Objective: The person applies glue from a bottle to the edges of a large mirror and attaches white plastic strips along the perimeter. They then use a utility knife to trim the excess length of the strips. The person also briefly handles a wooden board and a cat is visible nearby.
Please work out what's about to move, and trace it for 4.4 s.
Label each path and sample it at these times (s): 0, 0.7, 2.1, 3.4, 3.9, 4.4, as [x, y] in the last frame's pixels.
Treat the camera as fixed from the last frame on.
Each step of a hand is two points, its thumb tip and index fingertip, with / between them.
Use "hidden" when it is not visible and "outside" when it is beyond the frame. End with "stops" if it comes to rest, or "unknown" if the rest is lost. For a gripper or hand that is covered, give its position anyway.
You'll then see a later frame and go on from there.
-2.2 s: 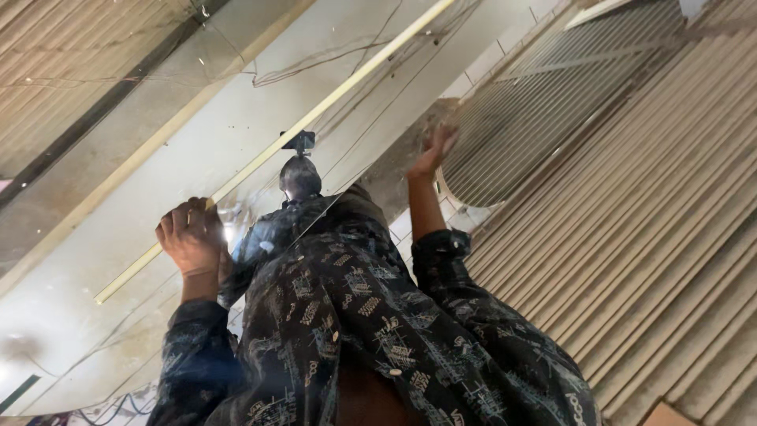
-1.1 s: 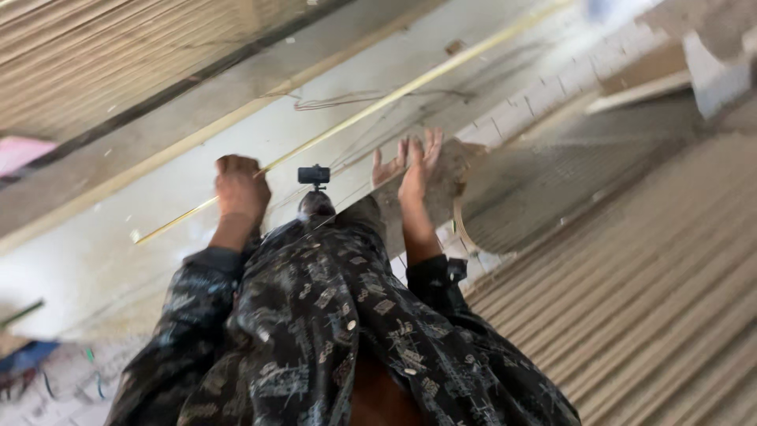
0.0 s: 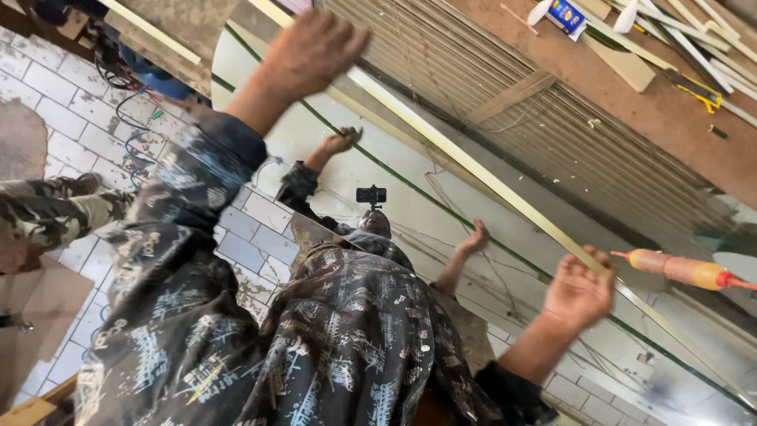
long cream plastic strip with green backing: [461, 162] [441, 184] [441, 225] [453, 213] [472, 175] [512, 166]
left hand: [340, 55]/[361, 26] [387, 136]/[398, 119] [350, 167]/[365, 150] [342, 103]/[352, 85] [364, 60]/[376, 39] unknown
right hand: [611, 271]/[607, 262] [534, 353]/[517, 339] [533, 365]/[550, 386] [623, 372]/[639, 358] unknown

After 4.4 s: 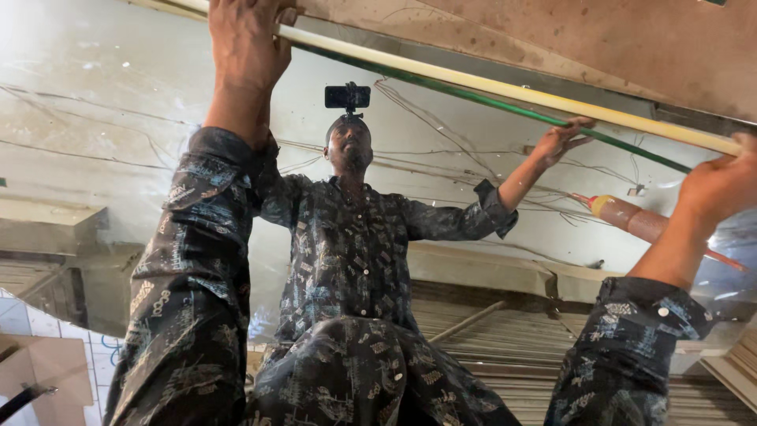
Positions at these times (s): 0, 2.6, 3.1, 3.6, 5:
long cream plastic strip with green backing: [461, 79] outside outside outside [495, 4]

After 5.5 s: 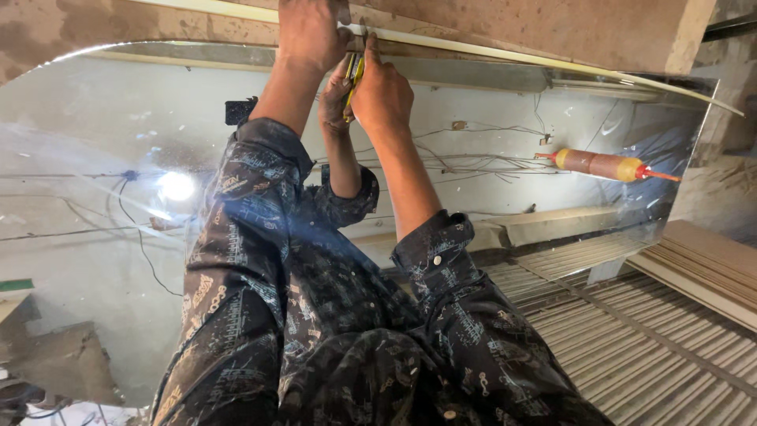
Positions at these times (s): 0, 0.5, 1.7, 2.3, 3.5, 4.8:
long cream plastic strip with green backing: hidden hidden [456, 150] [444, 158] stops
yellow-handled cutters: [358, 66] [357, 68] [430, 212] [421, 215] stops
right hand: [355, 76]/[374, 19] [367, 67]/[377, 19] [423, 207]/[436, 194] [412, 217]/[424, 207] stops

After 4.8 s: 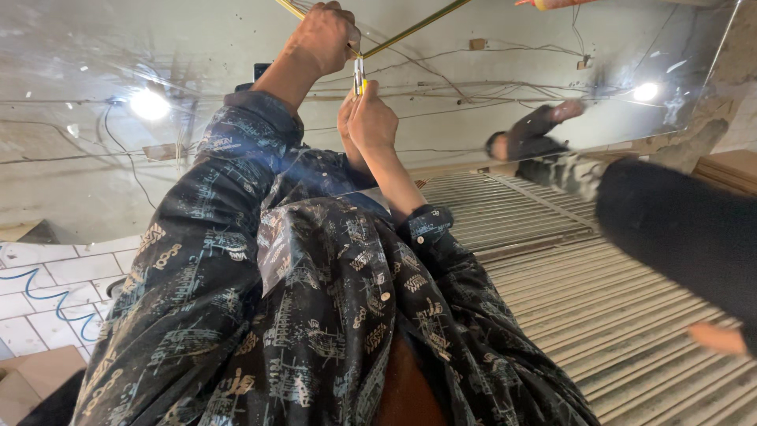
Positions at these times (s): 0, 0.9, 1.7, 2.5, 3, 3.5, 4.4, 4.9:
long cream plastic strip with green backing: [408, 32] outside outside outside outside outside hidden hidden
short cream plastic strip offcut: hidden outside [12, 85] outside stops
yellow-handled cutters: [362, 83] [386, 74] [312, 8] outside outside [458, 67] hidden hidden
left hand: [358, 55]/[355, 49] [428, 33]/[460, 15] outside outside [148, 25]/outside [350, 65]/[355, 32] [193, 255]/[176, 237] [229, 222]/[219, 202]
right hand: [352, 86]/[364, 78] [368, 49]/[373, 43] [292, 32]/outside outside outside [451, 34]/[459, 26] unknown

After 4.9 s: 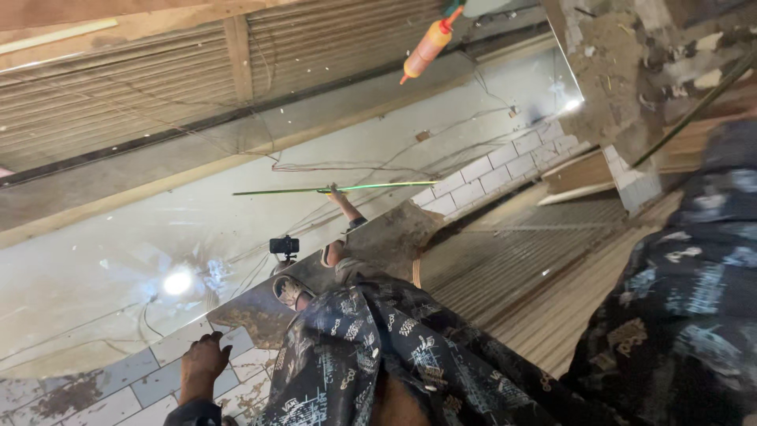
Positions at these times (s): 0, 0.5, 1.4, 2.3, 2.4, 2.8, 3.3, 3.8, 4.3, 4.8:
yellow-handled cutters: hidden outside outside [297, 31] outside outside stops
glue bottle with red nozzle: [428, 47] [428, 47] [428, 47] [428, 47] [428, 47] [428, 47] [382, 6] outside outside outside
left hand: [235, 342]/[223, 327] [260, 370]/[243, 364] [291, 372]/[271, 373] [274, 329]/[259, 327] [283, 336]/[265, 337] [295, 339]/[279, 344] [276, 333]/[261, 340] [299, 332]/[285, 340] [200, 312]/[185, 325] [182, 289]/[176, 294]

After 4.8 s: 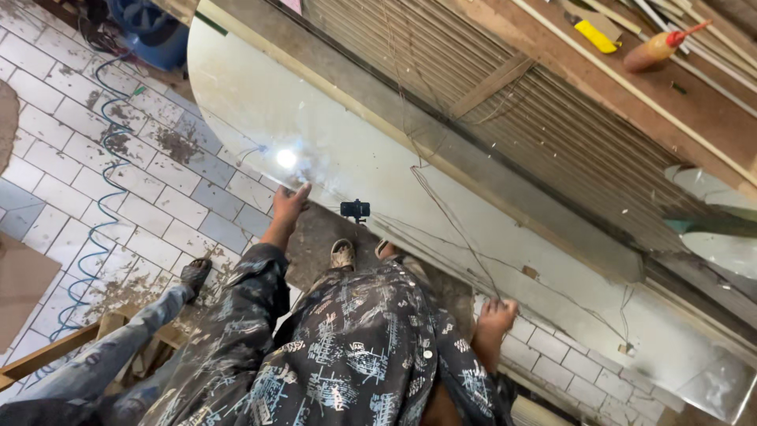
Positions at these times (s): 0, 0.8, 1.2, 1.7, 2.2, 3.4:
large arched mirror: [438, 166] [454, 177] [445, 200] [468, 232] [517, 242] [514, 167]
left hand: [312, 177]/[304, 176] [301, 203]/[296, 203] [273, 251]/[271, 239] [337, 184]/[308, 165] [545, 134]/[524, 110] [560, 244]/[552, 225]
right hand: [534, 296]/[512, 297] [528, 297]/[512, 285] [501, 322]/[485, 328] [518, 348]/[495, 347] [525, 350]/[504, 343] [615, 370]/[602, 343]

